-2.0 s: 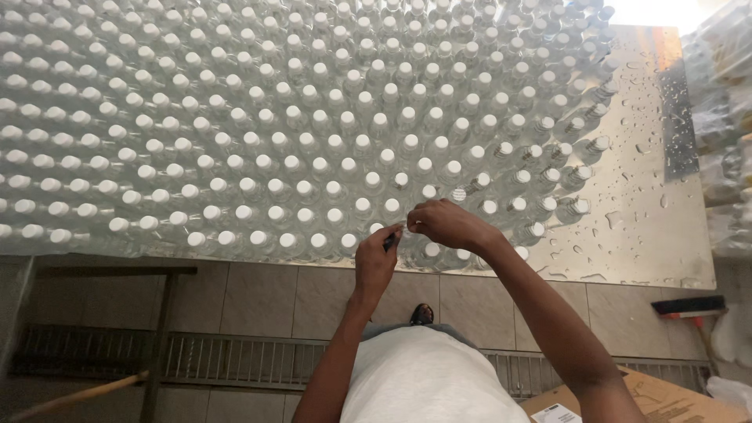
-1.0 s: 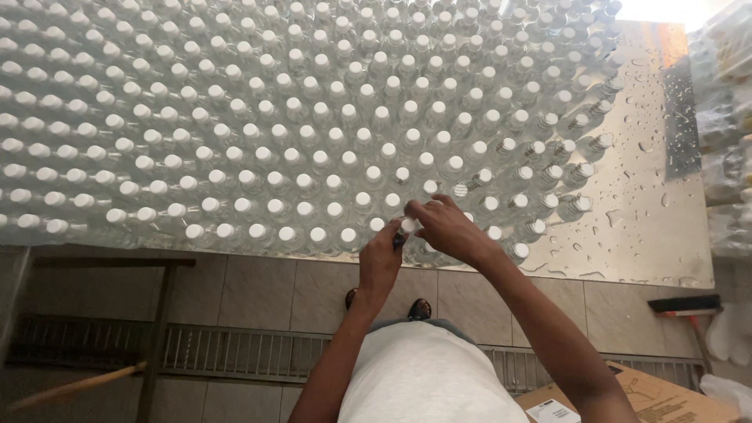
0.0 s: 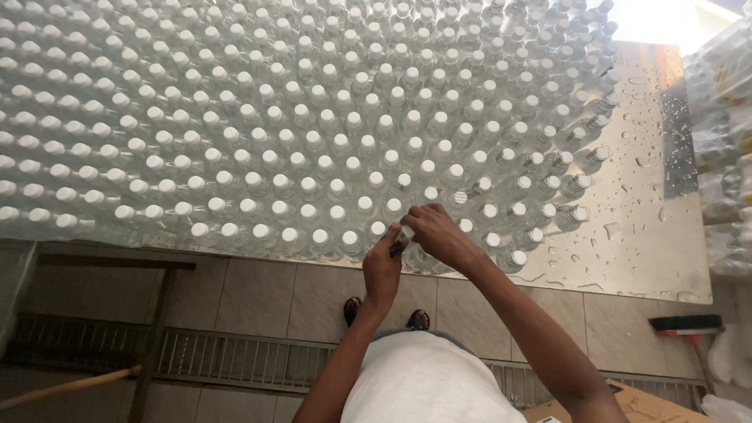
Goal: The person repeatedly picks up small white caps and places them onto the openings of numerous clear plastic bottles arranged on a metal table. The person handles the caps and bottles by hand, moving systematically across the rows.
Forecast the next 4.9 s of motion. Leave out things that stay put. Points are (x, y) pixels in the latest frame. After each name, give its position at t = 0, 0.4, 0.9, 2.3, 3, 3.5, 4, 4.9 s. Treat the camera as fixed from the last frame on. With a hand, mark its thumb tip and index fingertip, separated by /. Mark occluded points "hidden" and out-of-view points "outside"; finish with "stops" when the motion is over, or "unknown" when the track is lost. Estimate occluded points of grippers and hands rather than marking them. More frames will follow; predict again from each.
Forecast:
dark bundle of plastic seal bands: (397, 248) (395, 247) (392, 251) (321, 267) (350, 228) (355, 233) (344, 225) (353, 192)
clear plastic seal band: hidden hidden hidden (355, 233) (380, 229) (384, 217) (368, 222) (376, 202)
left hand: (406, 241)/(400, 222) (403, 241)/(399, 221) (405, 243)/(397, 224) (329, 243)/(345, 240) (374, 223)/(378, 223) (377, 219)/(380, 220) (372, 231)/(372, 212) (377, 205)/(374, 198)
right hand: (412, 244)/(408, 229) (411, 242)/(407, 226) (411, 251)/(401, 221) (363, 230)/(361, 226) (378, 234)/(383, 218) (384, 220)/(392, 206) (376, 231)/(372, 208) (377, 208)/(379, 199)

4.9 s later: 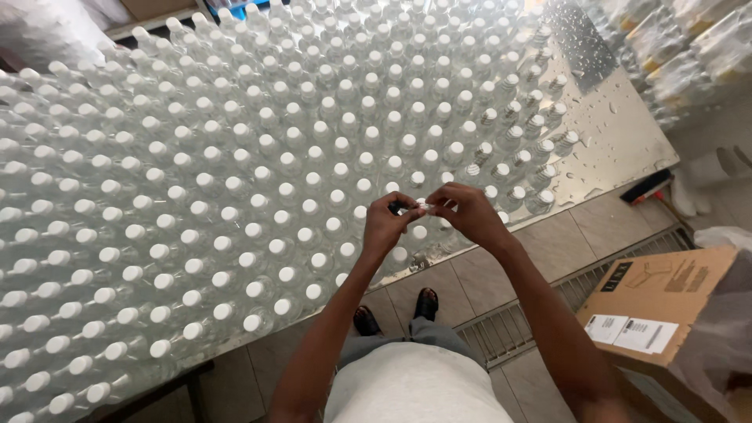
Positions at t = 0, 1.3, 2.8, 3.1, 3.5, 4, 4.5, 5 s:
dark bundle of plastic seal bands: (395, 209) (409, 198) (405, 202) (385, 224) (379, 243) (368, 248) (389, 227) (396, 230)
clear plastic seal band: hidden hidden hidden hidden hidden (401, 218) (412, 218) (417, 219)
left hand: (426, 211)/(416, 205) (419, 206)/(417, 193) (420, 210)/(413, 188) (367, 188)/(400, 190) (366, 212)/(397, 214) (363, 214)/(384, 221) (413, 217)/(412, 217) (417, 217)/(414, 216)
right hand: (430, 213)/(429, 204) (432, 201)/(431, 191) (429, 218)/(417, 196) (410, 202)/(412, 192) (387, 230)/(388, 222) (410, 213)/(403, 205) (415, 230)/(409, 197) (423, 227)/(410, 211)

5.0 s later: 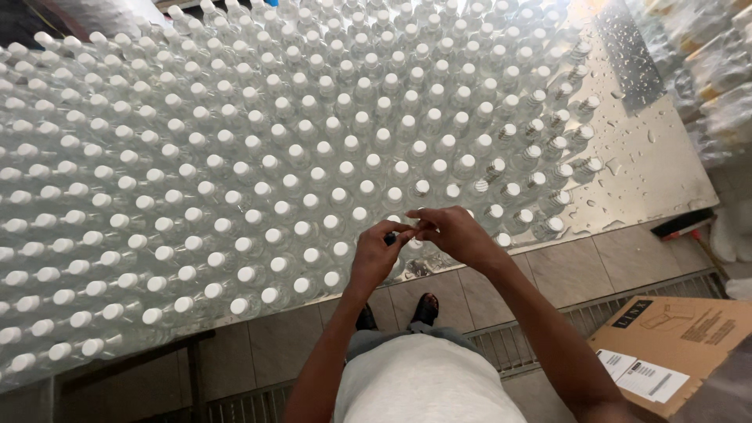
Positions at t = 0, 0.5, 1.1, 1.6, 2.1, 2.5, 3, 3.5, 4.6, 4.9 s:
left hand: (413, 228)/(412, 226) (411, 234)/(409, 231) (414, 240)/(408, 232) (410, 239)/(408, 237) (412, 236)/(407, 230) (414, 243)/(406, 236) (417, 243)/(403, 238) (419, 247)/(409, 236) (412, 251)/(409, 238) (411, 250)/(409, 239)
right hand: (418, 238)/(407, 219) (417, 235)/(416, 223) (419, 236)/(419, 230) (419, 237)/(420, 229) (419, 239)/(415, 230) (423, 244)/(415, 234) (415, 240)/(412, 232) (420, 243)/(417, 241) (419, 251)/(415, 232) (420, 249)/(414, 233)

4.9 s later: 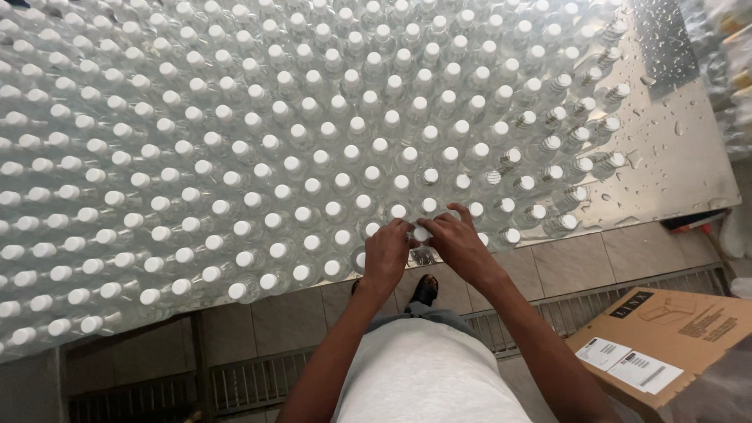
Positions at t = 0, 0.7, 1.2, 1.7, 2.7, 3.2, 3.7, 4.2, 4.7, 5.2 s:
dark bundle of plastic seal bands: hidden hidden hidden (387, 237) (332, 254) (339, 260) (366, 264) (364, 263) (362, 257) (371, 255)
clear plastic seal band: hidden hidden hidden hidden (366, 261) (377, 257) (397, 264) (399, 259) (387, 259) (394, 263)
left hand: (416, 243)/(414, 231) (415, 245)/(414, 226) (412, 241)/(413, 226) (423, 245)/(411, 219) (356, 253)/(363, 247) (369, 261)/(370, 253) (395, 264)/(395, 259) (398, 264)/(386, 255) (395, 257)/(379, 253) (404, 259)/(389, 251)
right hand: (425, 243)/(420, 226) (425, 252)/(416, 220) (425, 245)/(414, 216) (430, 254)/(418, 223) (367, 265)/(365, 240) (372, 270)/(378, 241) (401, 270)/(391, 244) (400, 273)/(397, 252) (390, 271)/(388, 258) (400, 274)/(401, 264)

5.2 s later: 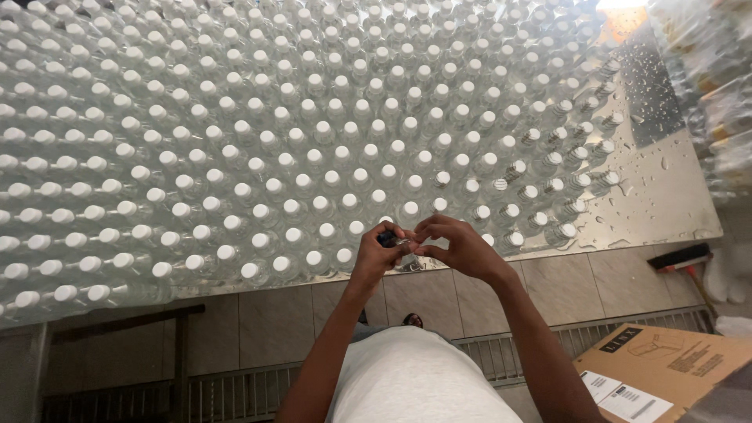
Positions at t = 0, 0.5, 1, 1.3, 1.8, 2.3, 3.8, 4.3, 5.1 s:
dark bundle of plastic seal bands: (387, 239) (382, 237) (389, 244) (391, 246) hidden hidden (375, 277) (351, 252) (342, 251)
clear plastic seal band: hidden hidden hidden hidden hidden hidden (401, 269) (383, 242) (372, 242)
left hand: (418, 244)/(403, 237) (405, 244)/(404, 226) (401, 253)/(405, 233) (400, 254)/(404, 234) (401, 254)/(405, 237) (397, 251)/(404, 223) (371, 238)/(397, 244) (376, 242)/(375, 246) (369, 242)/(368, 244)
right hand: (415, 254)/(417, 245) (412, 250)/(409, 248) (411, 255)/(411, 251) (413, 259)/(414, 256) (412, 258)/(412, 250) (408, 258)/(409, 242) (400, 258)/(398, 249) (385, 260)/(385, 227) (380, 255)/(376, 235)

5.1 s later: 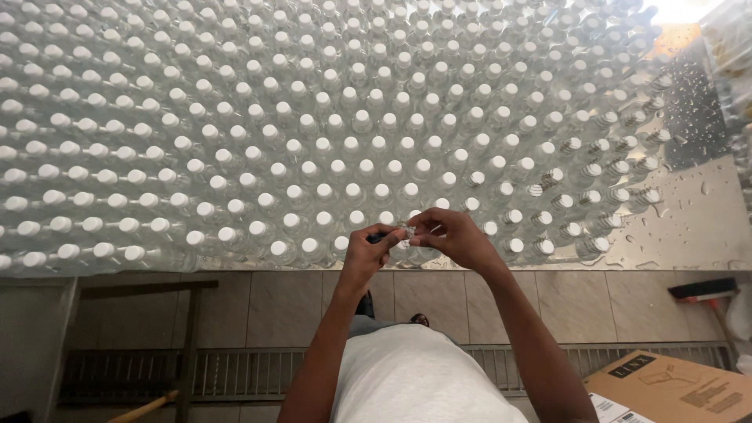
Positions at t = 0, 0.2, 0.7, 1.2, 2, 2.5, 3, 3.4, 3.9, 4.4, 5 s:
dark bundle of plastic seal bands: (376, 237) (375, 239) (376, 240) (369, 249) (385, 240) (391, 235) (385, 233) (388, 231) (385, 239) (391, 237) (388, 248)
clear plastic seal band: (407, 231) (406, 231) (404, 224) (398, 236) (428, 236) (408, 237) (403, 235) (404, 234) (405, 238) (405, 238) (403, 245)
left hand: (404, 231)/(402, 233) (404, 232)/(400, 234) (405, 232)/(400, 227) (390, 234)/(393, 228) (402, 243)/(397, 241) (412, 238)/(405, 238) (399, 234)/(397, 232) (400, 234)/(399, 233) (401, 235)/(401, 232) (403, 235)/(403, 233) (401, 253)/(399, 233)
right hand: (414, 244)/(411, 225) (411, 242)/(409, 224) (409, 233)/(411, 227) (411, 241)/(407, 238) (420, 231)/(420, 224) (411, 250)/(411, 240) (407, 245)/(407, 237) (410, 251)/(413, 246) (408, 256)/(410, 255) (414, 251)/(411, 244) (414, 253)/(408, 245)

